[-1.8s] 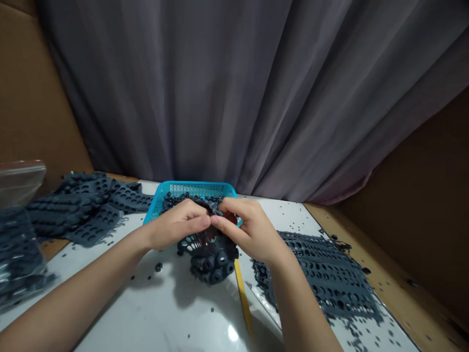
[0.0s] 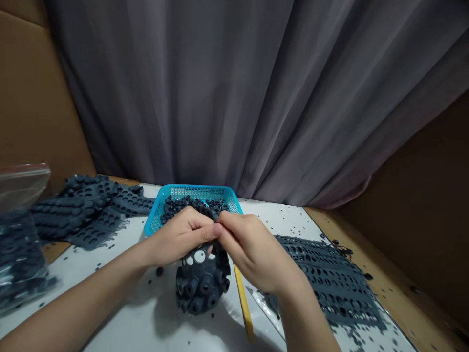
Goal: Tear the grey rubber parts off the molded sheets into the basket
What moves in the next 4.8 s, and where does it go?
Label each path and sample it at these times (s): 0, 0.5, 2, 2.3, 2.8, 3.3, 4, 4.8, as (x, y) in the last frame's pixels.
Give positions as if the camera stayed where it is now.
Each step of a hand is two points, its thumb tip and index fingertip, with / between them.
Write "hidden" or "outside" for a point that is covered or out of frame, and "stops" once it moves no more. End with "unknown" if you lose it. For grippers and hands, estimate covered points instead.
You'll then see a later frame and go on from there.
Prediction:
grey molded rubber sheet: (202, 274) (178, 280) (217, 267) (210, 251) (206, 263) (206, 268) (212, 254) (196, 250)
left hand: (222, 226)/(207, 257) (198, 219)/(175, 243) (212, 222)/(185, 254) (215, 216)/(200, 242) (216, 228)/(216, 237) (222, 234)/(205, 252) (222, 226)/(223, 229) (196, 198)/(191, 217)
right hand: (216, 226)/(230, 245) (230, 200)/(228, 218) (231, 188)/(228, 207) (265, 185)/(260, 185) (224, 215)/(233, 229) (213, 221)/(231, 240) (238, 203)/(235, 215) (242, 188)/(238, 215)

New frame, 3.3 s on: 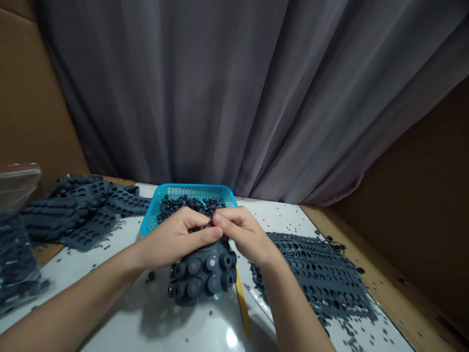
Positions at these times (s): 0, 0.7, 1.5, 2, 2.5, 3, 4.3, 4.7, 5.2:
grey molded rubber sheet: (203, 266) (209, 253) (193, 248) (195, 252) (202, 257) (199, 252) (178, 274) (174, 292) (201, 259)
left hand: (219, 232)/(202, 250) (219, 225)/(220, 228) (193, 197)/(188, 216) (213, 213)/(213, 220) (212, 217)/(192, 224) (208, 214)/(189, 222) (203, 227)/(199, 247) (198, 241)/(177, 254) (210, 217)/(194, 233)
right hand: (210, 219)/(228, 238) (234, 202)/(232, 214) (239, 186)/(235, 213) (219, 205)/(220, 218) (215, 199)/(214, 216) (213, 198)/(216, 215) (210, 204)/(211, 227) (221, 195)/(221, 221) (216, 204)/(215, 209)

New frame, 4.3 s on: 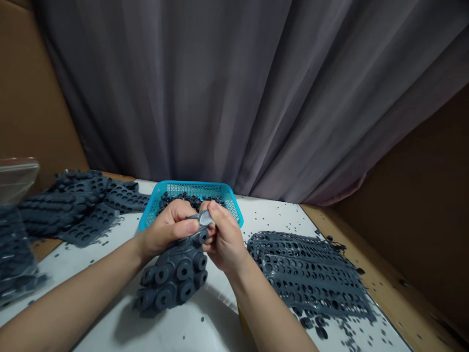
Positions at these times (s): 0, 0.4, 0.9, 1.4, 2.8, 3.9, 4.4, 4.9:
grey molded rubber sheet: (176, 272) (171, 290) (200, 257) (197, 252) (183, 248) (179, 263) (186, 267) (186, 260)
left hand: (202, 224)/(197, 245) (196, 239)/(175, 252) (209, 215)/(193, 231) (215, 210)/(200, 226) (203, 199)/(194, 216) (212, 219)/(201, 233) (200, 208)/(189, 234) (209, 194)/(205, 209)
right hand: (210, 202)/(210, 224) (221, 192)/(220, 218) (215, 201)/(215, 207) (219, 201)/(215, 200) (234, 185)/(229, 211) (203, 217)/(218, 236) (224, 192)/(225, 213) (224, 205)/(222, 200)

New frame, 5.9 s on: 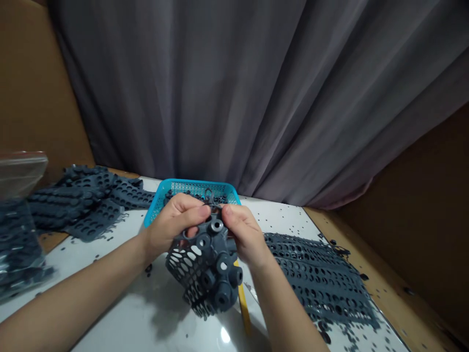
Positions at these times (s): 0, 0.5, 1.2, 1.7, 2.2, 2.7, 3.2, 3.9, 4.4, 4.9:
grey molded rubber sheet: (207, 262) (213, 235) (198, 252) (201, 246) (195, 255) (193, 271) (202, 258) (207, 262) (215, 258) (213, 254)
left hand: (211, 207)/(188, 237) (200, 203)/(192, 216) (213, 193)/(196, 217) (202, 189)/(186, 218) (194, 201)/(171, 225) (191, 214)/(170, 229) (214, 198)/(196, 235) (216, 200)/(196, 232) stops
right hand: (222, 205)/(221, 235) (236, 192)/(217, 201) (220, 196)/(215, 218) unknown

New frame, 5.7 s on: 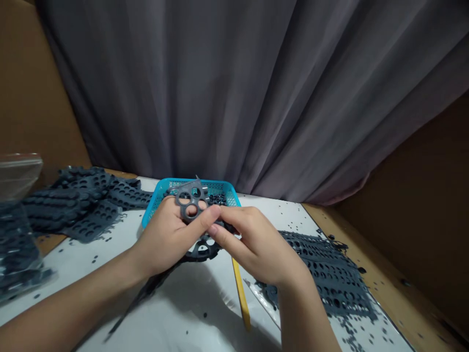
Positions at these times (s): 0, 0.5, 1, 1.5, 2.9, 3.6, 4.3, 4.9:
grey molded rubber sheet: (194, 242) (199, 253) (191, 246) (203, 246) hidden (182, 241) (166, 338) (169, 326)
right hand: (211, 227)/(213, 242) (213, 198)/(211, 217) (227, 183)/(224, 199) (228, 186)/(230, 199) (226, 218)/(208, 228) (222, 195)/(219, 197) (184, 290)/(178, 306) (194, 275)/(195, 288)

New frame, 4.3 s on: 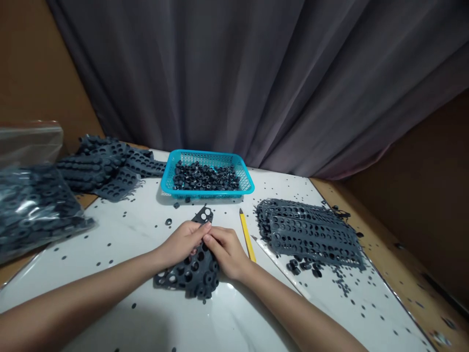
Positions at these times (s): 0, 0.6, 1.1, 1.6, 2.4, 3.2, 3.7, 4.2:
grey molded rubber sheet: (193, 266) (194, 259) (192, 264) (192, 253) (187, 253) (190, 248) (185, 256) (188, 282)
small grey rubber grommet: hidden hidden (220, 224) (228, 184) hidden hidden hidden hidden
left hand: (213, 224)/(200, 243) (207, 225)/(189, 242) (202, 237)/(194, 249) (200, 225)/(198, 227) (194, 230)/(194, 221) (201, 216)/(200, 213) unknown
right hand: (204, 236)/(199, 247) (211, 226)/(212, 237) (222, 219)/(224, 234) (232, 173)/(228, 197) (212, 185)/(212, 180) (208, 243)/(219, 216) (192, 336)/(200, 342) (219, 232)/(217, 233)

